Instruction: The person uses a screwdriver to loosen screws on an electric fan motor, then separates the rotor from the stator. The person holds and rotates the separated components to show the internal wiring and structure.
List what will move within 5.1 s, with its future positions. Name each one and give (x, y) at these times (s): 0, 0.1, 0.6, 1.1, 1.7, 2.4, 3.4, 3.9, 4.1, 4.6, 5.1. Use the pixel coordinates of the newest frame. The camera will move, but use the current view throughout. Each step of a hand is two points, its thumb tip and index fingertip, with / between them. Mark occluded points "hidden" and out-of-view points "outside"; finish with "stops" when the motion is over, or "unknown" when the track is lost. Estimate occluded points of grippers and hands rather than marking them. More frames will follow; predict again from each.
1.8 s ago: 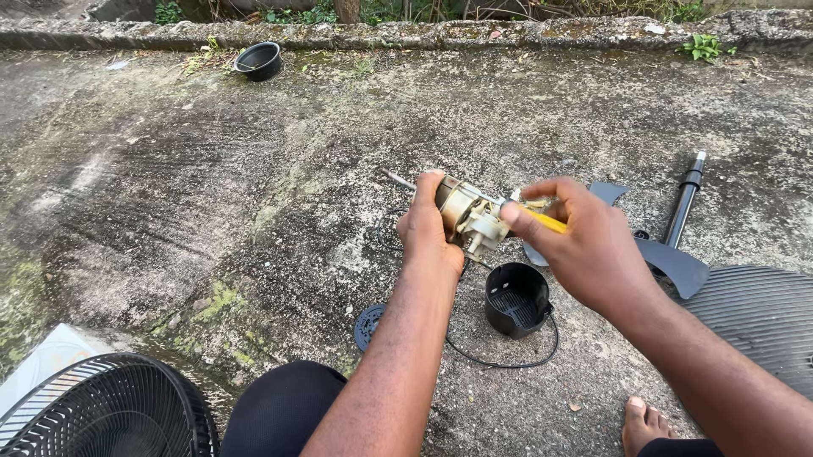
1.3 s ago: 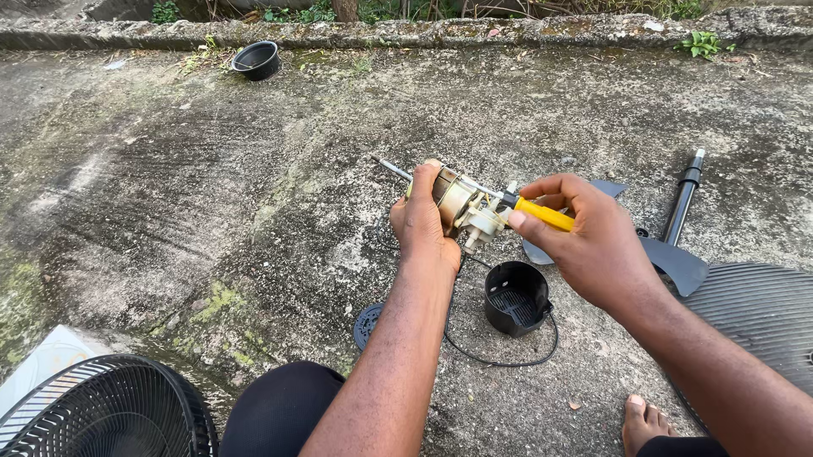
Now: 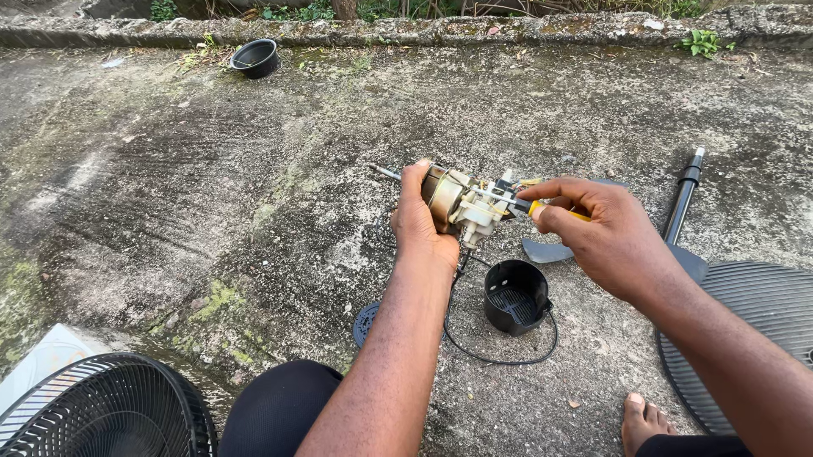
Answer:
metal electric fan motor: (455, 201) (457, 204) (466, 210) (490, 224) (513, 245) (507, 247) (490, 266) (467, 261) (478, 261) (462, 249) (461, 227)
yellow-handled screwdriver: (536, 209) (536, 211) (534, 227) (550, 224) (560, 213) (560, 228) (548, 249) (548, 381) (551, 390) (529, 349) (559, 209)
left hand: (422, 163)/(433, 177) (423, 163)/(433, 175) (436, 171)/(446, 183) (466, 185)/(475, 198) (494, 201)/(505, 214) (490, 201)/(496, 212) (490, 218)/(495, 231) (459, 213)/(459, 231) (471, 213)/(472, 235) (457, 192)/(458, 209) (442, 174)/(449, 190)
right hand: (543, 219)/(528, 206) (540, 217)/(528, 207) (511, 239)/(521, 223) (525, 234)/(519, 196) (523, 218)/(529, 216) (523, 203)/(531, 213) (499, 234)/(500, 241) (527, 354)/(524, 355) (535, 357)/(536, 358) (526, 322)/(523, 321) (536, 186)/(534, 198)

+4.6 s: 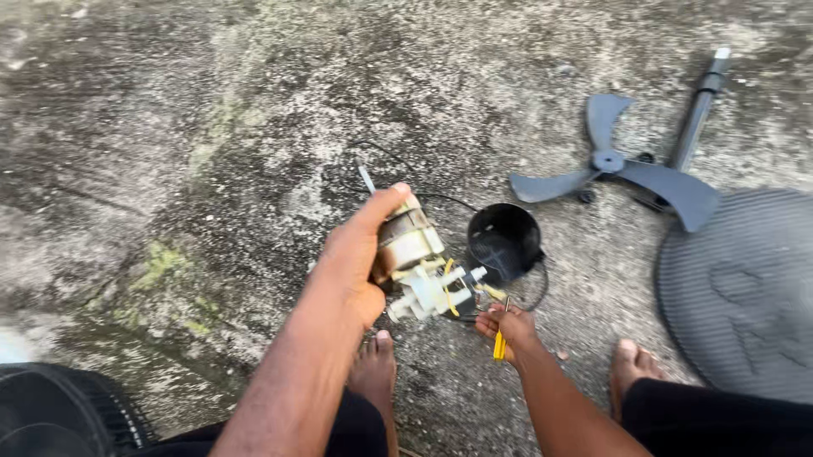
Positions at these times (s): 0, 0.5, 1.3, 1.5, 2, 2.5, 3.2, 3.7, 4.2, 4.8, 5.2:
metal electric fan motor: (410, 248) (413, 223) (400, 216) (402, 213) (419, 224) (420, 229) (412, 226) (424, 232) (420, 230) (389, 203) (394, 200)
yellow-handled screwdriver: (500, 335) (512, 197) (499, 256) (500, 253) (504, 229) (496, 242) (511, 203) (474, 209) (468, 218) (387, 342) (472, 203)
left hand: (399, 188)/(404, 205) (387, 169)/(397, 185) (326, 174)/(394, 168) (326, 172)/(399, 167) (380, 165)/(410, 182) (375, 171)/(403, 180) (374, 172)/(396, 184) (400, 184)/(403, 185) (405, 184)/(372, 172) (342, 174)/(340, 169) (342, 164)/(375, 161)
right hand: (496, 308)/(494, 308) (488, 175)/(487, 187) (449, 215)/(459, 231) (448, 222)/(457, 219) (441, 263)/(468, 213) (442, 282)/(483, 205) (494, 213)/(502, 209) (463, 226)/(459, 207) (459, 231)/(456, 209) (382, 358)/(380, 318) (459, 244)/(451, 191)

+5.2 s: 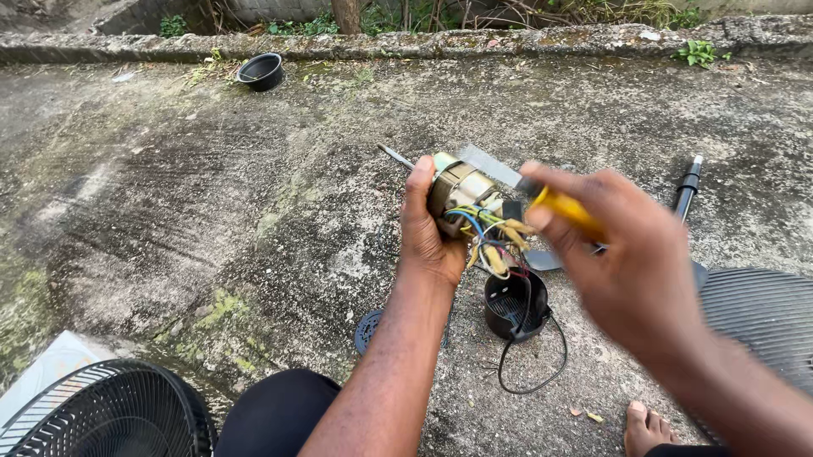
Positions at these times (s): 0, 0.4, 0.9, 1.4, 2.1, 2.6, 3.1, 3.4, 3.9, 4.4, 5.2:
yellow-handled screwdriver: (546, 198) (551, 198) (550, 201) (543, 211) (530, 226) (536, 231) (540, 222) (536, 226) stops
left hand: (422, 162)/(447, 163) (441, 166)/(456, 168) (442, 168)/(454, 171) (440, 167)/(442, 172) (444, 170)/(442, 176) (448, 175)/(434, 184) (442, 180)/(440, 184) (441, 178)/(438, 180) (439, 178)/(430, 184) stops
right hand: (532, 234)/(526, 187) (560, 202)/(556, 205) (563, 193)/(556, 212) (560, 201)/(558, 229) (543, 215)/(543, 263) (548, 223)/(554, 243) (549, 228)/(556, 227) (553, 221)/(562, 239) (555, 224)/(554, 236) (553, 218)/(557, 237) (553, 215)/(544, 235)

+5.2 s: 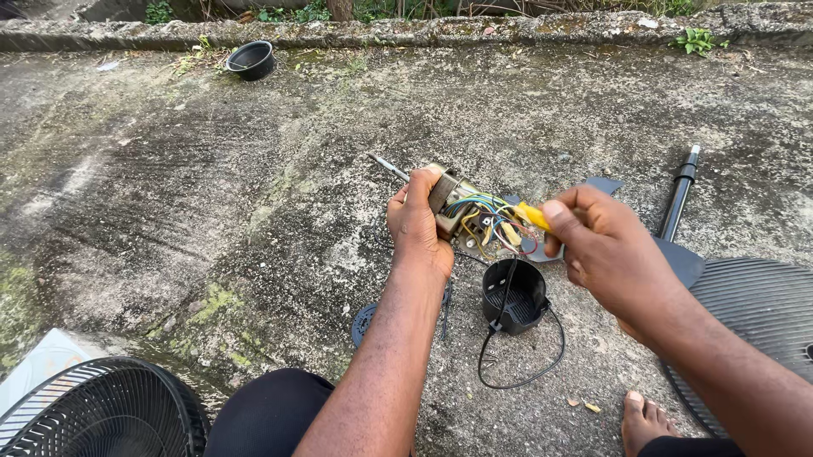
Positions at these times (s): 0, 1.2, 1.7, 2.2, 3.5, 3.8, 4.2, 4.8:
metal electric fan motor: (452, 203) (451, 205) (451, 205) (449, 202) (449, 203) (447, 197) (444, 198) (424, 278)
yellow-handled screwdriver: (527, 213) (520, 214) (521, 213) (518, 213) (519, 213) (522, 218) (573, 199) (538, 272)
left hand: (428, 169)/(425, 176) (428, 169)/(421, 180) (430, 169)/(422, 179) (429, 170)/(417, 178) (427, 167)/(419, 176) (423, 170)/(418, 172) (420, 173)/(436, 172) (402, 264)/(418, 251)
right hand: (548, 207)/(539, 227) (549, 207)/(534, 219) (547, 207)/(538, 219) (543, 221)/(542, 220) (532, 230)/(534, 211) (538, 236)/(545, 215) (587, 219)/(582, 201) (548, 293)/(538, 277)

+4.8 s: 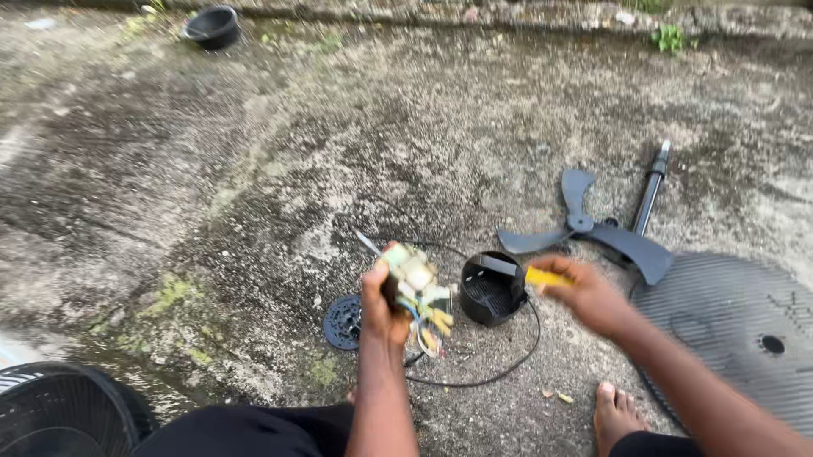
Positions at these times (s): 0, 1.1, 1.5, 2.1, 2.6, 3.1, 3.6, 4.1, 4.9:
metal electric fan motor: (410, 279) (461, 371) (460, 377) (454, 348) (482, 218) (507, 203) (496, 225) (489, 231) (485, 217)
yellow-handled screwdriver: (533, 275) (477, 322) (497, 332) (512, 344) (553, 376) stops
left hand: (387, 266)/(404, 251) (455, 341)/(444, 341) (455, 346)/(438, 349) (448, 324)/(433, 317) (500, 229)/(456, 171) (511, 276)/(480, 147) (492, 278)/(487, 175) (484, 287)/(474, 182) (487, 264)/(461, 179)
right hand: (542, 290)/(530, 273) (463, 331)/(474, 344) (486, 339)/(491, 352) (476, 326)/(477, 337) (479, 270)/(465, 214) (491, 261)/(505, 175) (488, 280)/(492, 193) (487, 289)/(481, 197) (469, 280)/(485, 194)

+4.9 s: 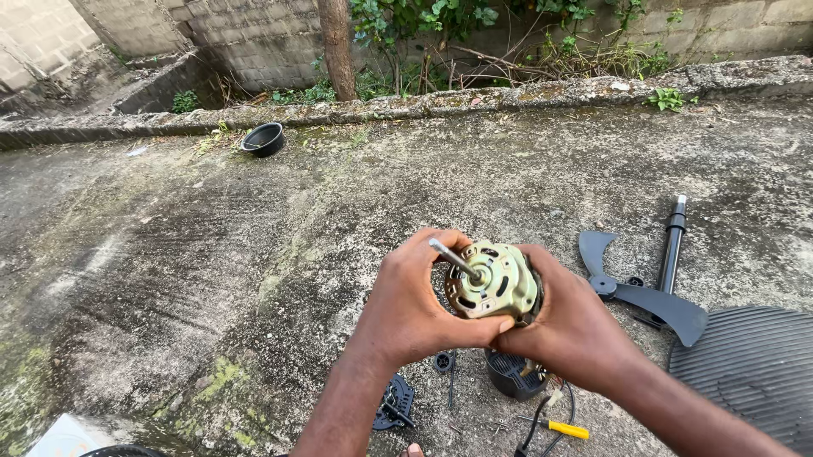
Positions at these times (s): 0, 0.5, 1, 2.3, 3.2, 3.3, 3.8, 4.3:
metal electric fan motor: (495, 284) (496, 283) (494, 290) (492, 275) (501, 290) (500, 291) (499, 293) (500, 301)
left hand: (497, 325)/(473, 253) (498, 327)/(476, 251) (488, 324)/(476, 253) (488, 274)/(476, 246) (513, 348)/(477, 228) (508, 350)/(486, 242) (501, 344)/(487, 257) (498, 351)/(486, 267)
right hand: (485, 339)/(495, 264) (489, 342)/(500, 263) (492, 362)/(481, 285) (492, 339)/(494, 302) (508, 344)/(519, 259) (507, 347)/(519, 260) (513, 352)/(511, 268) (508, 359)/(507, 274)

